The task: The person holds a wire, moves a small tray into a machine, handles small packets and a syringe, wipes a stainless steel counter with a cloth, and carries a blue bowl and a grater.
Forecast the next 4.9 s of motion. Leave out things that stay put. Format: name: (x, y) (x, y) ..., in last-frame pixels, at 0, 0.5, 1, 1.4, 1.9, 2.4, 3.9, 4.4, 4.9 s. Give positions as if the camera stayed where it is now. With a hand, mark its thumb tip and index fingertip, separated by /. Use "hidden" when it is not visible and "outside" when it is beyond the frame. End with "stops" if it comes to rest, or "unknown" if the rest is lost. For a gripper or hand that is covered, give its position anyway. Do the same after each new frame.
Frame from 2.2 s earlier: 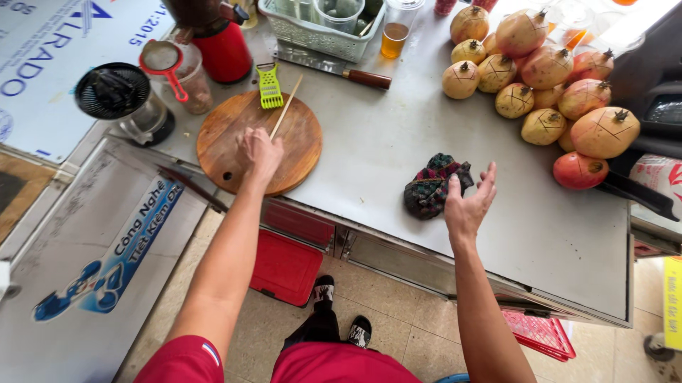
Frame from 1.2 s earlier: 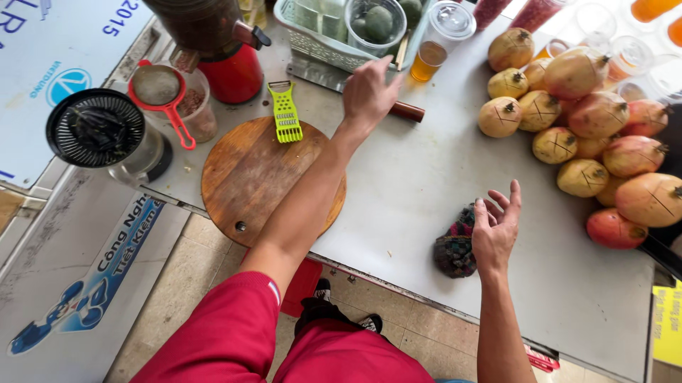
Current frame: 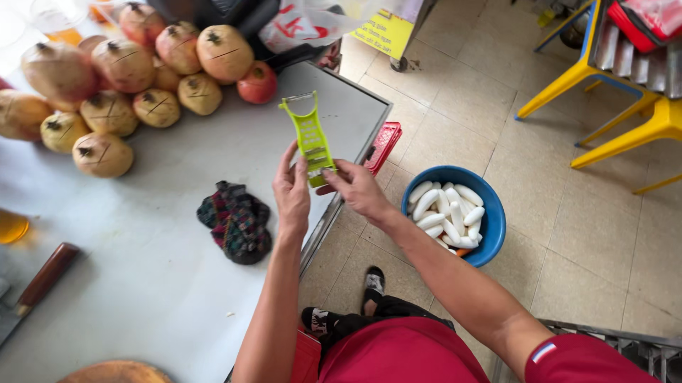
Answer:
lime green grater-peeler: (310, 141) (434, 132) (459, 124) (429, 117) (425, 115) (522, 135) outside outside outside
left hand: (303, 158)/(298, 140) (408, 107)/(405, 98) (425, 92)/(426, 93) (391, 84)/(394, 88) (390, 86)/(392, 89) (488, 102)/(489, 107) outside outside outside
right hand: (324, 173)/(315, 170) (439, 160)/(426, 155) (467, 148)/(453, 141) (439, 138)/(427, 131) (437, 136)/(428, 130) (524, 158)/(517, 152) outside outside outside

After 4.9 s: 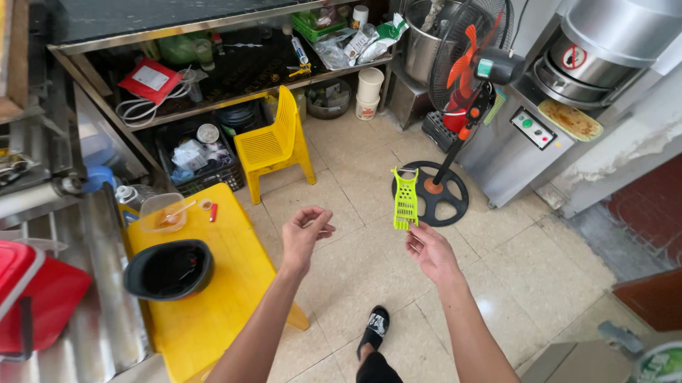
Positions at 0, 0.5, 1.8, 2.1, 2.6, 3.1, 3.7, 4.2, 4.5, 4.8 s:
lime green grater-peeler: (405, 199) (383, 80) hidden hidden (332, 23) (332, 23) (332, 23) (332, 23) (332, 23) hidden
yellow caulking gun with Apollo silicone tube: (300, 56) (300, 56) (300, 56) (300, 54) (305, 47) (262, 55) (248, 20) (276, 2) (371, 8) (473, 45)
left hand: (325, 214)/(323, 213) (322, 106)/(329, 111) (313, 70)/(315, 73) (307, 80)/(310, 83) (292, 80)/(295, 83) (263, 68)/(259, 86) (238, 35)/(233, 43) (287, 16)/(280, 22) (384, 24)/(382, 30) (485, 71)/(482, 69)
right hand: (413, 228)/(410, 223) (388, 106)/(386, 106) (317, 60)/(318, 61) (298, 67)/(309, 61) (312, 57)/(313, 64) (283, 87)/(277, 88) (266, 61)/(248, 47) (295, 58)/(294, 45) (376, 64)/(381, 55) (507, 72)/(507, 74)

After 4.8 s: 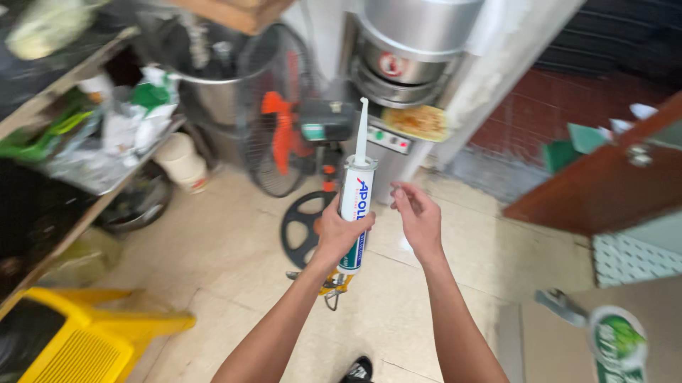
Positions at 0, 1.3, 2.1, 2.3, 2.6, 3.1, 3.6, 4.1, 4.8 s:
yellow caulking gun with Apollo silicone tube: (353, 229) (604, 58) outside outside outside outside outside outside outside
left hand: (372, 215)/(361, 202) (607, 70)/(597, 61) outside outside outside outside outside outside outside
right hand: (397, 194)/(392, 187) (667, 3)/(664, 6) outside outside outside outside outside outside outside

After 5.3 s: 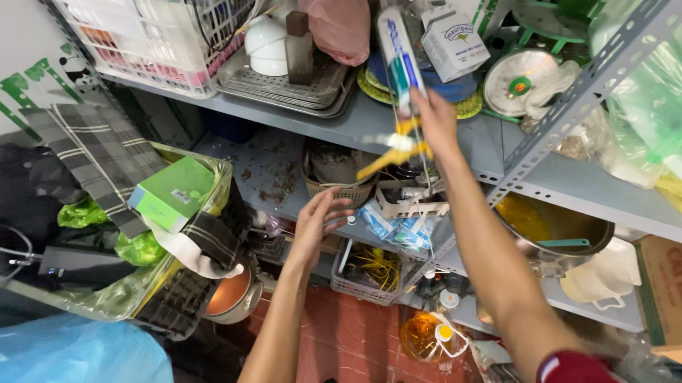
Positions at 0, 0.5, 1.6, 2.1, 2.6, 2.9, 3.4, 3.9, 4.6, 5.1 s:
yellow caulking gun with Apollo silicone tube: (404, 80) (388, 46) hidden hidden hidden hidden hidden hidden hidden hidden
left hand: (329, 193)/(340, 187) (324, 205)/(332, 197) outside unknown
right hand: (412, 93)/(404, 96) (386, 61)/(408, 44) outside unknown

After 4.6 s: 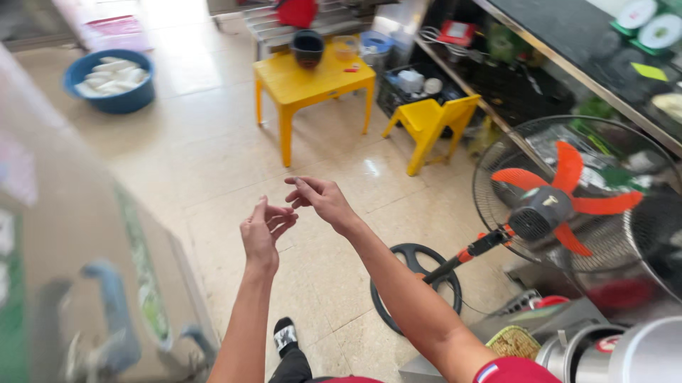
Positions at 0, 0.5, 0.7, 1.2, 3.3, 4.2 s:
left hand: (263, 199)/(282, 206) (379, 72)/(372, 64) (417, 49)/(405, 38) (486, 5)/outside outside (400, 15)/(396, 12)
right hand: (300, 184)/(288, 183) (423, 88)/(415, 90) (459, 70)/(453, 71) (531, 14)/(526, 16) unknown

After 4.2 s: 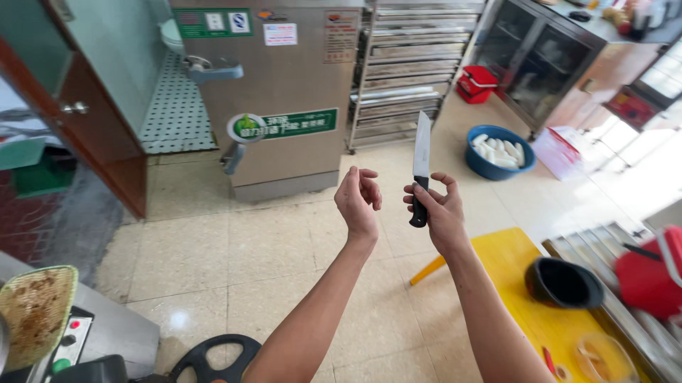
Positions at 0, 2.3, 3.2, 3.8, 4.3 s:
black-handled kitchen knife: (421, 168) (519, 48) (576, 60) (601, 25) (591, 24)
empty blue plastic basin: hidden hidden (527, 64) (550, 36) (554, 12)
right hand: (421, 189)/(431, 176) (494, 47)/(495, 48) (554, 65)/(554, 69) (589, 27)/(582, 33) (580, 25)/(576, 31)

